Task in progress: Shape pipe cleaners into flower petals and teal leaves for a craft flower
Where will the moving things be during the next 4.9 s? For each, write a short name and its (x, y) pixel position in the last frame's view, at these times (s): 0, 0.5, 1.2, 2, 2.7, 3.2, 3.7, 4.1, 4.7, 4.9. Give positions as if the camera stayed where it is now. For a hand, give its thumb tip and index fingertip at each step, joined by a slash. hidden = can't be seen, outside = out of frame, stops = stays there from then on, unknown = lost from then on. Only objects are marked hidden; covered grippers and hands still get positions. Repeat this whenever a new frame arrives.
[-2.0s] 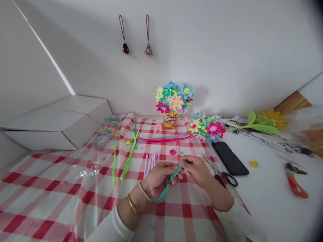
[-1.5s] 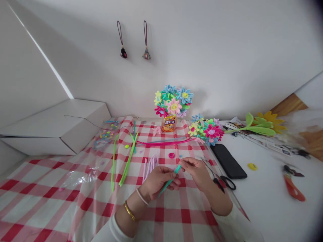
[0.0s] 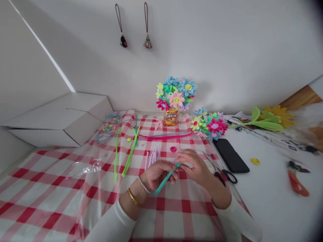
teal pipe cleaner: (168, 177) (167, 178) (182, 165) (170, 159) (175, 162) (176, 159) (178, 162) (176, 163) (177, 165) (175, 165)
left hand: (176, 167)/(179, 170) (175, 169)/(177, 171) (174, 164)/(176, 167) (176, 169)/(179, 171) (174, 158)/(173, 157) (174, 156)/(170, 160) (180, 162)/(176, 166) (177, 161)/(174, 166) (178, 164)/(177, 169) (176, 163)/(176, 166)
right hand: (181, 164)/(176, 155) (181, 165)/(176, 156) (180, 163)/(179, 153) (182, 165)/(183, 154) (178, 164)/(178, 163) (182, 163)/(183, 159) (186, 155)/(190, 157) (182, 163)/(179, 158) stops

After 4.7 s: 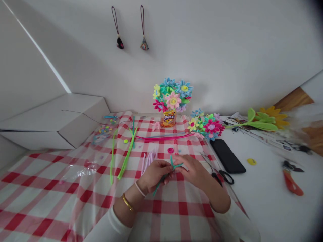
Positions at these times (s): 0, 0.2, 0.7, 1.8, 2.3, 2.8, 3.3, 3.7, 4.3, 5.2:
teal pipe cleaner: (173, 167) (172, 167) (174, 165) (174, 160) (178, 161) (177, 169) (172, 163) (169, 158) (169, 159) (171, 162)
left hand: (175, 166)/(173, 171) (172, 164)/(172, 167) (174, 166)/(174, 169) (173, 165)/(175, 171) (177, 168)/(179, 173) (178, 172)/(181, 171) (173, 164)/(172, 164) (169, 159)/(167, 164) (173, 162)/(172, 164) (173, 162)/(172, 167)
right hand: (178, 167)/(173, 158) (180, 166)/(174, 157) (181, 164)/(176, 157) (179, 166)/(179, 155) (179, 165)/(182, 155) (180, 162)/(181, 155) (178, 163)/(177, 158) (175, 169)/(177, 170) (178, 167)/(179, 168) (176, 167)/(175, 159)

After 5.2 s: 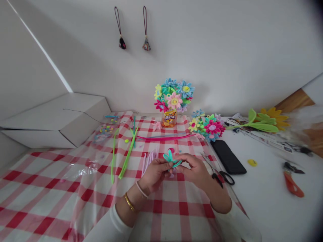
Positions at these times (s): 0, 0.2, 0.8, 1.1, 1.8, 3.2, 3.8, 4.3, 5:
left hand: (174, 162)/(173, 167) (175, 165)/(174, 169) (175, 165)/(175, 172) (177, 168)/(176, 175) (176, 164)/(175, 172) (176, 166)/(176, 166) (176, 167)/(174, 165) (177, 167)/(175, 166) (172, 159)/(172, 162)
right hand: (177, 167)/(176, 159) (177, 168)/(174, 166) (179, 165)/(182, 160) (181, 165)/(188, 162) (178, 166)/(181, 160) (178, 160)/(176, 161) (177, 164)/(177, 163) (178, 168)/(180, 164) (177, 166)/(174, 160)

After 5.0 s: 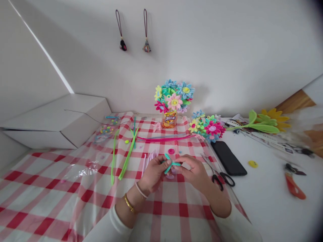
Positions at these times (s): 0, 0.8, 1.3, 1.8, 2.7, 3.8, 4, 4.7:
teal pipe cleaner: (171, 164) (171, 162) (174, 171) (174, 163) (170, 165) (169, 164) (169, 158) (173, 158)
left hand: (172, 160)/(172, 163) (172, 162)/(170, 163) (173, 172)/(172, 175) (173, 165)/(174, 167) (173, 165)/(172, 167) (172, 162)/(169, 163) (170, 160)/(168, 153) (172, 161)/(173, 164)
right hand: (177, 167)/(175, 161) (177, 164)/(176, 166) (178, 169)/(177, 173) (178, 166)/(175, 167) (176, 167)/(174, 169) (175, 166)/(172, 166) (177, 164)/(174, 166) (178, 163)/(177, 159)

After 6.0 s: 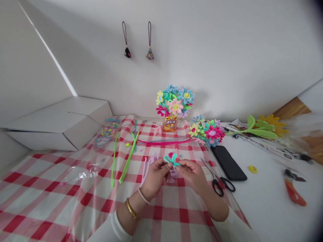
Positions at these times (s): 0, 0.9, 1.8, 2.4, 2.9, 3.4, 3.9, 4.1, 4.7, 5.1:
teal pipe cleaner: (172, 160) (174, 165) (178, 170) (183, 180) (176, 167) (178, 164) (177, 175) (177, 166) (173, 167) (175, 162)
left hand: (172, 163)/(171, 166) (173, 166)/(174, 170) (177, 171)/(176, 176) (182, 181)/(183, 185) (174, 167)/(173, 170) (176, 172)/(174, 168) (178, 181)/(177, 181) (176, 174)/(175, 167) (173, 171)/(172, 168) (170, 163)/(170, 163)
right hand: (177, 168)/(175, 166) (181, 168)/(179, 166) (185, 161)/(184, 164) (180, 169)/(184, 175) (183, 163)/(183, 165) (178, 169)/(175, 166) (179, 180)/(177, 180) (178, 172)/(176, 171) (176, 169)/(175, 170) (180, 164)/(178, 164)

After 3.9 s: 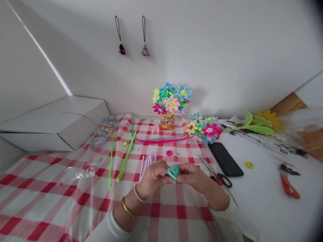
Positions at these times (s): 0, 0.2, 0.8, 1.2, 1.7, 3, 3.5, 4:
teal pipe cleaner: (174, 173) (174, 164) (171, 165) (172, 160) (171, 158) (157, 164) stops
left hand: (174, 179)/(174, 179) (173, 172)/(171, 165) (170, 169)/(169, 166) (167, 161)/(166, 161) (165, 160)/(165, 160) unknown
right hand: (175, 178)/(174, 178) (175, 169)/(173, 169) (173, 167)/(171, 168) (177, 161)/(174, 162) (179, 159)/(177, 161) (180, 159)/(177, 157) stops

